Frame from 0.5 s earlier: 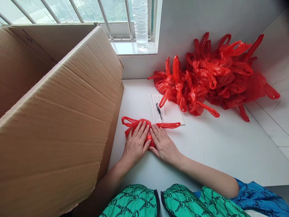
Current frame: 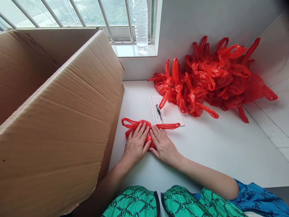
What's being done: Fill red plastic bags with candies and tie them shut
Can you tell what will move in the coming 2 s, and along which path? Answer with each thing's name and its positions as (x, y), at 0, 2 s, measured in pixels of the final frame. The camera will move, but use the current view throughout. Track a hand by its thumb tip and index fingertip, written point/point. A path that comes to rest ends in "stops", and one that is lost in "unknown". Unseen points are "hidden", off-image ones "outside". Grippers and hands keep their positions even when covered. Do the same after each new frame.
knotted red plastic bag: (145, 134) (157, 147)
left hand: (149, 140)/(150, 127) (146, 141)/(145, 146)
right hand: (150, 148)/(150, 131) (168, 135)/(158, 137)

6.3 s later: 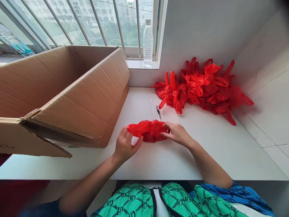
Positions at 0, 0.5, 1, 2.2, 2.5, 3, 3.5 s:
knotted red plastic bag: (149, 131) (151, 131) (149, 132) (153, 132) (149, 139) (147, 139) (144, 144)
left hand: (141, 136)/(139, 128) (141, 128)/(140, 122) (151, 139)/(152, 125) (153, 136)/(154, 124) (136, 120)/(135, 115) (136, 140)/(144, 136) (144, 152)/(148, 140)
right hand: (162, 132)/(165, 130) (161, 128)/(160, 121) (151, 138)/(152, 125) (152, 137)/(153, 124) (154, 137)/(154, 124) (159, 140)/(156, 134) (157, 147)/(156, 141)

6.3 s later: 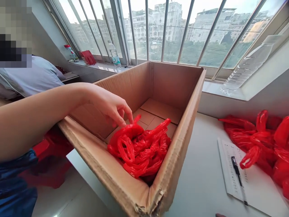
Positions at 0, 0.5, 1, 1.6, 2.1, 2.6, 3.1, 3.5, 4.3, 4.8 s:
knotted red plastic bag: (124, 140) (132, 135) (132, 135) hidden hidden hidden hidden hidden hidden hidden
knotted red plastic bag: outside outside (282, 154) (231, 183) (219, 185) (211, 182) (222, 193) (234, 203) (218, 183) (208, 182)

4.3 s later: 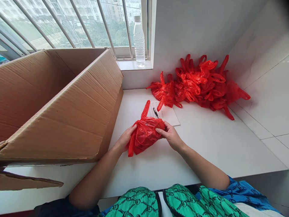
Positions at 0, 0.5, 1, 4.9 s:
knotted red plastic bag: (146, 133) (141, 137) (144, 136) (27, 155)
left hand: (138, 124)/(143, 125) (135, 128)/(137, 123) (148, 143)/(148, 127) (39, 140)/(38, 137)
right hand: (157, 129)/(155, 124) (153, 136)/(152, 128) (145, 147)/(145, 130) unknown

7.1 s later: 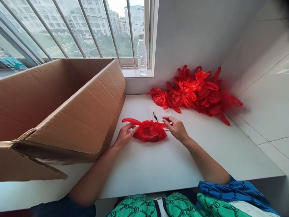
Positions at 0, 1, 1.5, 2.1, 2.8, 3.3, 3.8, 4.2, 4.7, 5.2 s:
knotted red plastic bag: (150, 131) (146, 133) (147, 133) (147, 134) (148, 135) (150, 134) (150, 134) (149, 134) (149, 136) (144, 135)
left hand: (138, 127)/(138, 127) (145, 136)/(148, 128) (148, 140)/(149, 125) (150, 144)/(149, 127) (147, 138)/(147, 125) (148, 139)/(150, 136) (149, 141)/(149, 136) (147, 137)/(147, 139) (144, 134)/(145, 124) (139, 127)/(142, 129)
right hand: (164, 122)/(161, 120) (148, 137)/(147, 125) (148, 138)/(148, 126) (149, 139)/(148, 128) (153, 135)/(151, 125) (154, 138)/(155, 137) (155, 139)/(155, 139) (154, 141)/(154, 140) (159, 137)/(163, 137) (159, 128)/(159, 129)

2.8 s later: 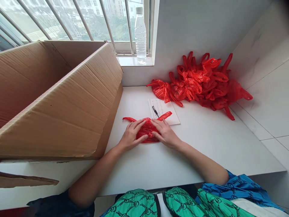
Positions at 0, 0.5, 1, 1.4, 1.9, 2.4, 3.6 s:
left hand: (146, 135)/(146, 121) (148, 136)/(150, 132) (149, 138)/(149, 132) (147, 134)/(147, 135) (144, 130)/(144, 120) (138, 124)/(142, 125) (138, 124)/(145, 120)
right hand: (153, 131)/(151, 120) (154, 134)/(155, 134) (155, 135)/(155, 135) (154, 138)/(154, 136) (159, 133)/(164, 132) (160, 124)/(160, 125) (157, 139)/(155, 117)

